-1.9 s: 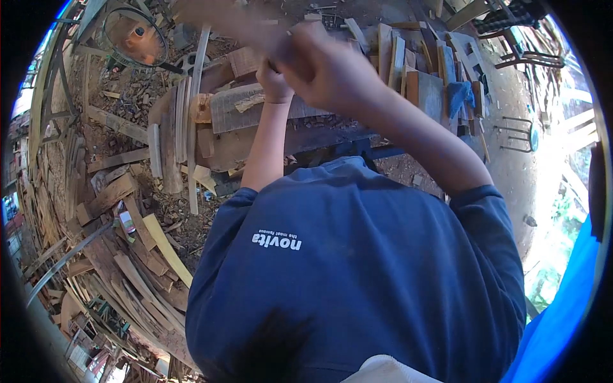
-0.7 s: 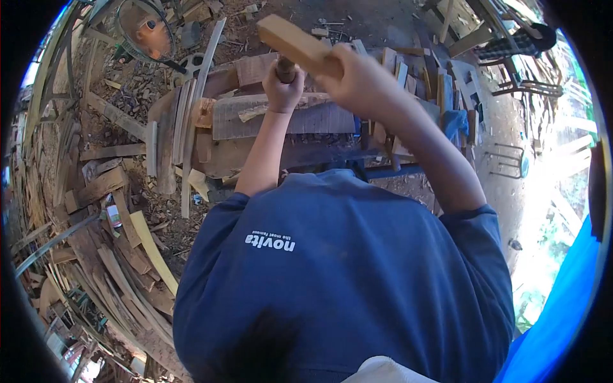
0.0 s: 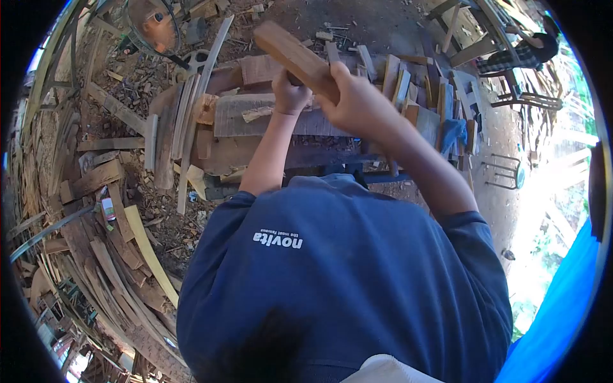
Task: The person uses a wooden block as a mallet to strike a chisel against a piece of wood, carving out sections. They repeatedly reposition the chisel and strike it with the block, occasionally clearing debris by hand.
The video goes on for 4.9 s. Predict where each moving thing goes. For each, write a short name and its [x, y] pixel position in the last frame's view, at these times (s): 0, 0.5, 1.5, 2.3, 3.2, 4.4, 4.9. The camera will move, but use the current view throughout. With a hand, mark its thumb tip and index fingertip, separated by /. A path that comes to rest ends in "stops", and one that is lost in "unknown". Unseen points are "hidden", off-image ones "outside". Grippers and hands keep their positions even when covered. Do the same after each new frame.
rectangular wooden block mallet: [297, 60] [286, 28] [379, 140] [368, 156] [361, 140] [348, 110] [368, 114]
dark-handled chisel: [294, 79] [294, 76] [278, 100] [287, 100] [292, 97] [280, 100] [276, 103]
notched, partly carved wood strip: [266, 111] [266, 111] [300, 96] [305, 102] stops
left hand: [308, 68]/[299, 65] [307, 71]/[300, 69] [284, 103]/[276, 89] [298, 106]/[284, 102] [304, 103]/[289, 95] [287, 113]/[280, 95] [285, 116]/[270, 99]
right hand: [318, 87]/[329, 68] [320, 77]/[334, 58] [378, 157]/[384, 160] [370, 177]/[379, 177] [365, 164]/[376, 160] [346, 136]/[359, 129] [358, 134]/[373, 126]

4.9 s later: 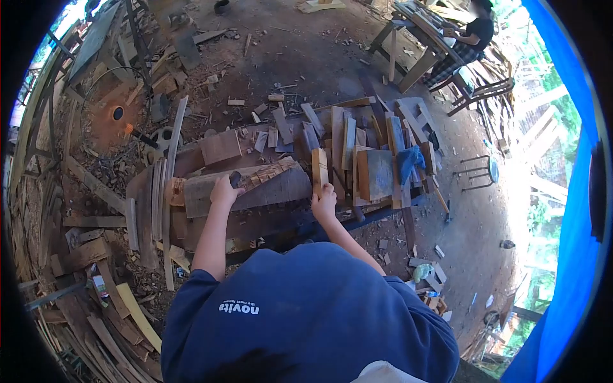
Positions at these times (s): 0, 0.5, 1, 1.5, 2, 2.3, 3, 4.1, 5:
dark-handled chisel: [235, 181] [234, 180] [233, 180] [231, 178] [231, 178] [232, 178] [231, 178] [250, 174] [249, 182]
left hand: [244, 192]/[229, 178] [243, 191]/[232, 177] [243, 190]/[232, 177] [242, 190]/[230, 179] [242, 190]/[231, 177] [242, 190]/[230, 178] [243, 191]/[231, 177] [253, 182]/[245, 172] [247, 187]/[247, 177]
right hand: [314, 194]/[326, 182] [291, 180]/[305, 173] [267, 178]/[280, 157] [253, 180]/[258, 165] [256, 180]/[262, 172] [258, 179]/[261, 172] [264, 179]/[264, 176] [326, 178]/[330, 176] [308, 184]/[322, 177]

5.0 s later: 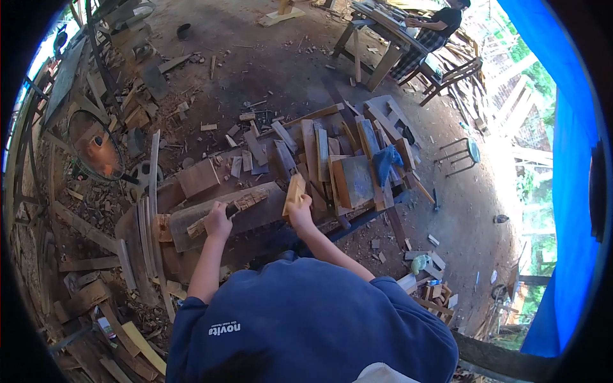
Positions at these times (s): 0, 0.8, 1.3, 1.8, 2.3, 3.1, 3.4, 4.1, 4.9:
rectangular wooden block mallet: [294, 194] [250, 183] [249, 188] [275, 199] [297, 201] [270, 204] [285, 203] [300, 210] [296, 214]
dark-handled chisel: [230, 211] [223, 202] [221, 180] [196, 197] [221, 211] [210, 205] [195, 201] [206, 202] [216, 200]
notched, partly carved wood strip: [233, 208] [232, 206] [226, 211] [217, 214] [227, 212] [222, 209] [223, 220] stops
left hand: [229, 216]/[227, 206] [231, 205]/[220, 211] [233, 181]/[230, 194] [209, 194]/[205, 195] [224, 220]/[218, 210] [220, 207]/[209, 204] [199, 190]/[194, 190] [216, 196]/[211, 194] [228, 202]/[225, 201]
right hand: [287, 204]/[300, 194] [260, 214]/[248, 189] [259, 215]/[248, 189] [282, 226]/[283, 196] [297, 227]/[305, 200] [282, 232]/[274, 208] [291, 232]/[289, 207] [303, 236]/[305, 211] [300, 239]/[303, 215]

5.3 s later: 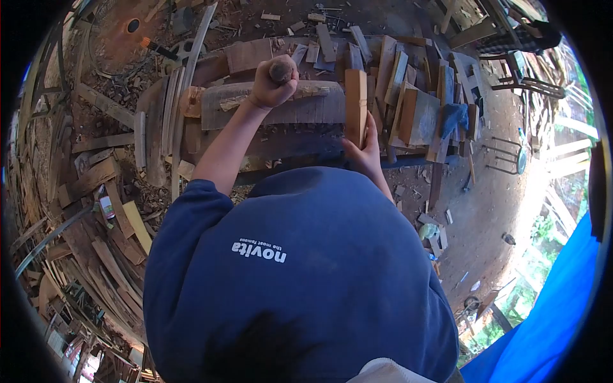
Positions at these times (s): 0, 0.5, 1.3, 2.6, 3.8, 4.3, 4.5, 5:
rectangular wooden block mallet: [355, 107] [340, 75] [274, 66] [276, 71] hidden [276, 65] [278, 66] [292, 64]
dark-handled chisel: [281, 74] [282, 75] [271, 82] hidden hidden hidden hidden [274, 77]
right hand: [344, 141]/[364, 113] [344, 138]/[354, 93] [302, 116]/[315, 71] [304, 126]/[318, 93] unknown

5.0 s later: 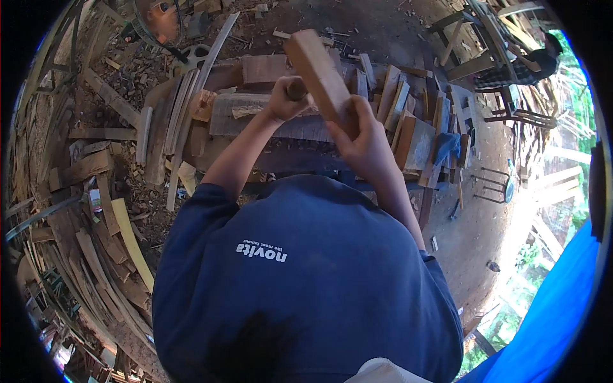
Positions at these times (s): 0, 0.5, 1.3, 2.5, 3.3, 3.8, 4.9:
rectangular wooden block mallet: [322, 80] [340, 128] [334, 139] [337, 145] [337, 145] [341, 120] [342, 117]
dark-handled chisel: [297, 91] [296, 90] [300, 87] [302, 74] [300, 88] [294, 87] [302, 81]
left hand: [315, 96]/[311, 93] [313, 92]/[308, 98] [317, 91]/[312, 95] [319, 78]/[312, 84] [317, 90]/[312, 96] [312, 88]/[306, 93] [319, 84]/[314, 88]
right hand: [332, 125]/[347, 102] [344, 154]/[355, 144] [338, 163]/[348, 154] [344, 169]/[353, 160] [342, 170]/[352, 162] [347, 145]/[357, 137] [350, 143]/[358, 133]

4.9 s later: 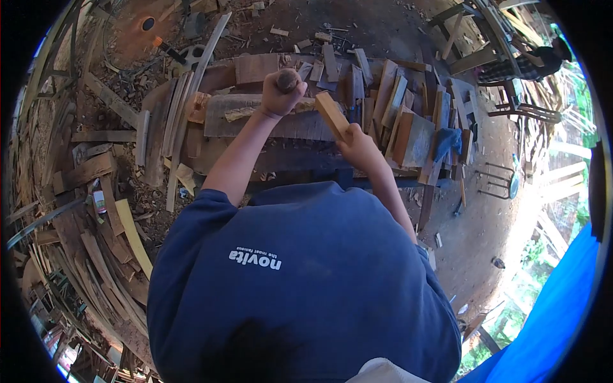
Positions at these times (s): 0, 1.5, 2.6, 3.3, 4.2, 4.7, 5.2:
rectangular wooden block mallet: [332, 116] [320, 27] [278, 66] [319, 50] [329, 120] stops
dark-handled chisel: [286, 81] [284, 84] [283, 84] [287, 72] [289, 65] [276, 70] [283, 83]
left hand: [304, 83]/[299, 88] [300, 89]/[301, 86] [305, 85]/[304, 82] [304, 77]/[301, 79] [302, 40]/[296, 46] [288, 54]/[282, 60] [298, 78]/[293, 84]
right hand: [341, 142]/[350, 131] [313, 85]/[330, 52] [297, 94]/[318, 73] [327, 77]/[345, 70] [333, 147]/[344, 141] stops

